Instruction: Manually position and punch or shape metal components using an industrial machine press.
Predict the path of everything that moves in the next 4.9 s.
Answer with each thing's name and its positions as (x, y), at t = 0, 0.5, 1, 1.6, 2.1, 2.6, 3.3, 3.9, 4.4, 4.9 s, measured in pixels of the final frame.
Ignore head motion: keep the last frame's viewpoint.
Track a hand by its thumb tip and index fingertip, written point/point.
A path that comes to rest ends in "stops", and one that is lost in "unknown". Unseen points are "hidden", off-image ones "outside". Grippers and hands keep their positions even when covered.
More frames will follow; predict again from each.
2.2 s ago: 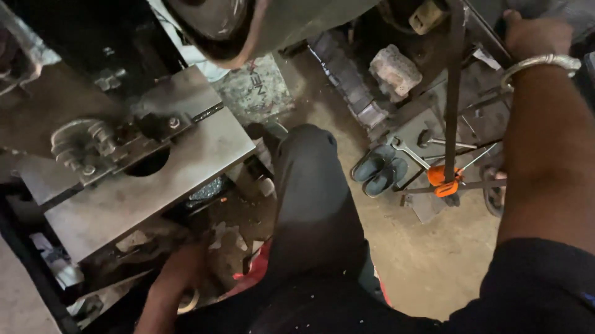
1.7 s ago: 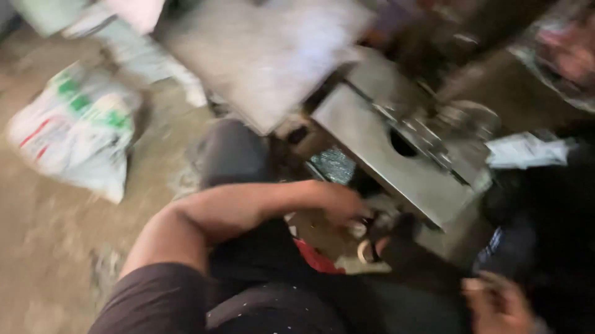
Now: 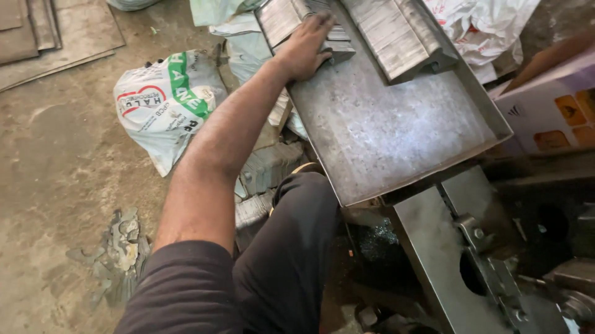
stack of curved metal plates: (333, 39) (332, 39) (331, 41) (393, 126) (442, 153) (498, 230) (513, 249) (493, 221) (487, 218) (500, 230)
left hand: (329, 54)/(333, 19) (326, 52)/(318, 17) (331, 57)/(319, 16) (394, 133)/(387, 94) (434, 155)/(429, 125) (465, 233)/(494, 206) (462, 259)/(507, 242) (416, 221)/(444, 192) (447, 217)/(454, 200) (444, 220)/(466, 205)

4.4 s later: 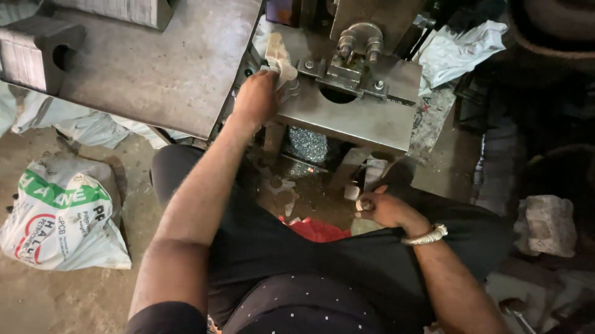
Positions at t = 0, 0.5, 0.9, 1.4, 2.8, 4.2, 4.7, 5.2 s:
flat curved metal plate: hidden hidden hidden hidden (351, 105) (344, 112) (371, 128) (405, 101)
left hand: (284, 93)/(275, 79) (282, 97)/(279, 74) (288, 96)/(283, 81) (283, 102)/(278, 86) (343, 130)/(349, 112) (283, 100)/(284, 78) (339, 129)/(345, 114) (343, 132)/(350, 113)
right hand: (358, 216)/(361, 201) (357, 212)/(359, 201) (352, 215)/(356, 199) (353, 218)/(358, 204) (365, 107)/(368, 102) (350, 100)/(343, 105) (374, 119)/(370, 122) (405, 96)/(412, 94)

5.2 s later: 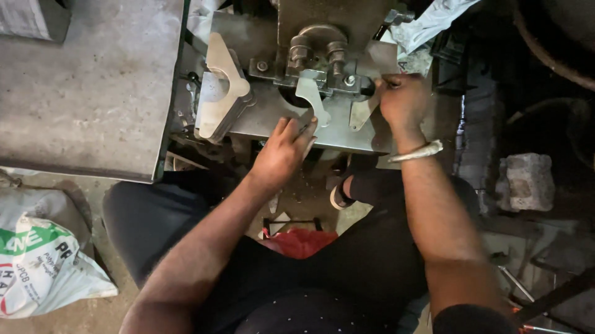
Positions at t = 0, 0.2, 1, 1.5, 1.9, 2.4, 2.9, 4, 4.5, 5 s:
flat curved metal plate: (316, 109) (314, 109) (306, 126) (306, 108) (308, 114) (388, 94) hidden hidden (385, 109) hidden
flat curved metal plate: hidden hidden hidden hidden (294, 102) (322, 106) hidden (331, 125) (321, 130) (393, 104)
flat curved metal plate: hidden hidden hidden hidden hidden hidden hidden hidden (309, 133) (326, 120)
left hand: (311, 142)/(315, 118) (311, 142)/(313, 118) (248, 112)/(232, 88) (219, 106)/(215, 84) (278, 141)/(283, 115) (315, 135)/(318, 116) (313, 146)/(316, 134) (250, 129)/(252, 114) (295, 168)/(299, 144) (321, 152)/(323, 129)
right hand: (378, 81)/(385, 76) (379, 83)/(389, 73) (309, 118)/(302, 120) (312, 93)/(306, 101) (315, 98)/(312, 102) (397, 93)/(395, 92) (337, 104)/(337, 90) (343, 106)/(339, 107) (332, 113)/(329, 119) (405, 99)/(402, 98)

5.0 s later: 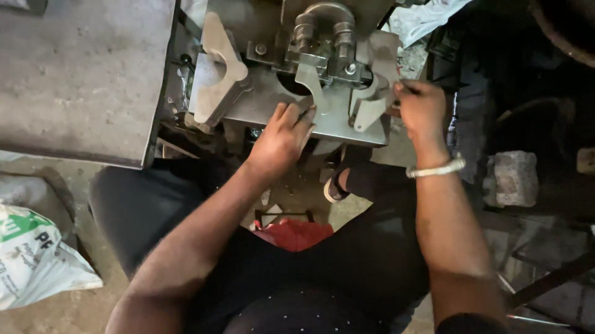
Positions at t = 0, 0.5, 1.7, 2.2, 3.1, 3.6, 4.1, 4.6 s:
flat curved metal plate: (383, 85) (374, 75) (374, 75) (374, 75) hidden hidden hidden hidden
flat curved metal plate: (315, 96) (315, 96) (295, 97) (302, 117) (384, 70) (379, 71) (379, 71) hidden
flat curved metal plate: hidden hidden hidden (299, 94) (317, 95) (309, 98) (314, 120) (304, 105)
left hand: (310, 130)/(312, 107) (308, 132)/(310, 107) (216, 98)/(211, 74) (281, 134)/(286, 111) (307, 129)/(309, 104) (306, 130)/(308, 111) (280, 118)/(272, 84) (215, 101)/(212, 84)
right hand: (395, 80)/(392, 80) (384, 77)/(396, 66) (307, 83)/(301, 90) (313, 91)/(311, 93) (380, 73)/(393, 67) (340, 106)/(381, 76) (318, 124)/(314, 120) (318, 82)/(313, 88)

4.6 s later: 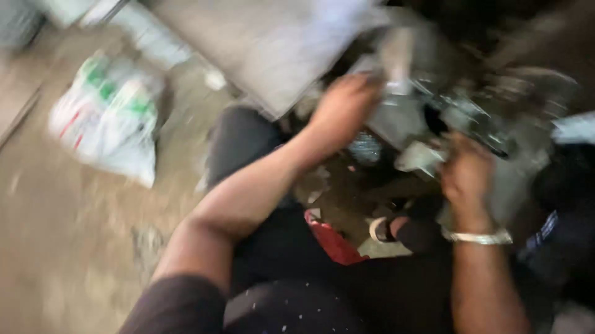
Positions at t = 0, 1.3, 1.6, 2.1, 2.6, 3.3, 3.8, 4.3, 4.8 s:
flat curved metal plate: (431, 150) (517, 153) (522, 157) (522, 157) (522, 157) (522, 157) hidden hidden hidden
flat curved metal plate: hidden (461, 145) (462, 143) (450, 163) (432, 143) (422, 163) (513, 158) (525, 153) (525, 153)
flat curved metal plate: hidden hidden hidden hidden hidden (446, 141) (449, 142) (450, 144) (435, 165)
left hand: (360, 106)/(366, 92) (422, 171)/(441, 155) (424, 169)/(442, 152) (424, 169)/(436, 142) (370, 104)/(375, 83) (411, 165)/(427, 152) (426, 168)/(442, 149) (427, 169)/(443, 150) (422, 157)/(435, 125)
right hand: (448, 138)/(440, 140) (516, 154)/(524, 152) (508, 163)/(521, 162) (433, 178)/(440, 156) (443, 131)/(432, 136) (448, 147)/(443, 149) (531, 160)/(530, 157) (490, 171)/(499, 162) (433, 172)/(436, 156)

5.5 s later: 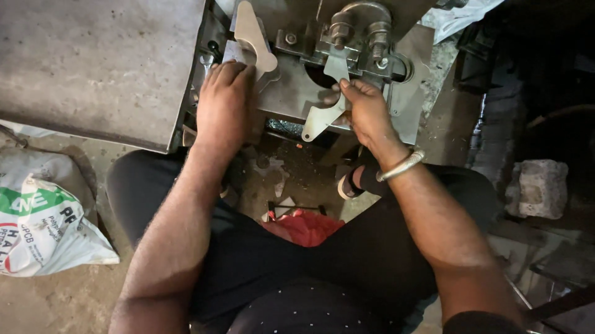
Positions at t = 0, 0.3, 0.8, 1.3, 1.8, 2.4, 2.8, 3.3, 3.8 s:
flat curved metal plate: (336, 98) (339, 99) (438, 110) (420, 77) (425, 75) (418, 79) (419, 80) (421, 82) (417, 78)
flat curved metal plate: hidden hidden (356, 98) (350, 96) (349, 97) (350, 114) (348, 114) (347, 117) (345, 119)
left hand: (248, 86)/(250, 68) (251, 85)/(253, 62) (343, 133)/(353, 112) (340, 132)/(347, 107) (340, 135)/(347, 113) (343, 152)/(349, 133) (326, 154)/(344, 131) (339, 149)/(344, 132) (336, 151)/(340, 134)
right hand: (343, 81)/(335, 89) (347, 85)/(341, 90) (450, 103)/(445, 103) (422, 71)/(430, 65) (380, 101)/(409, 75) (380, 101)/(404, 86) (383, 101)/(408, 85) (383, 102)/(404, 85) (371, 105)/(398, 83)

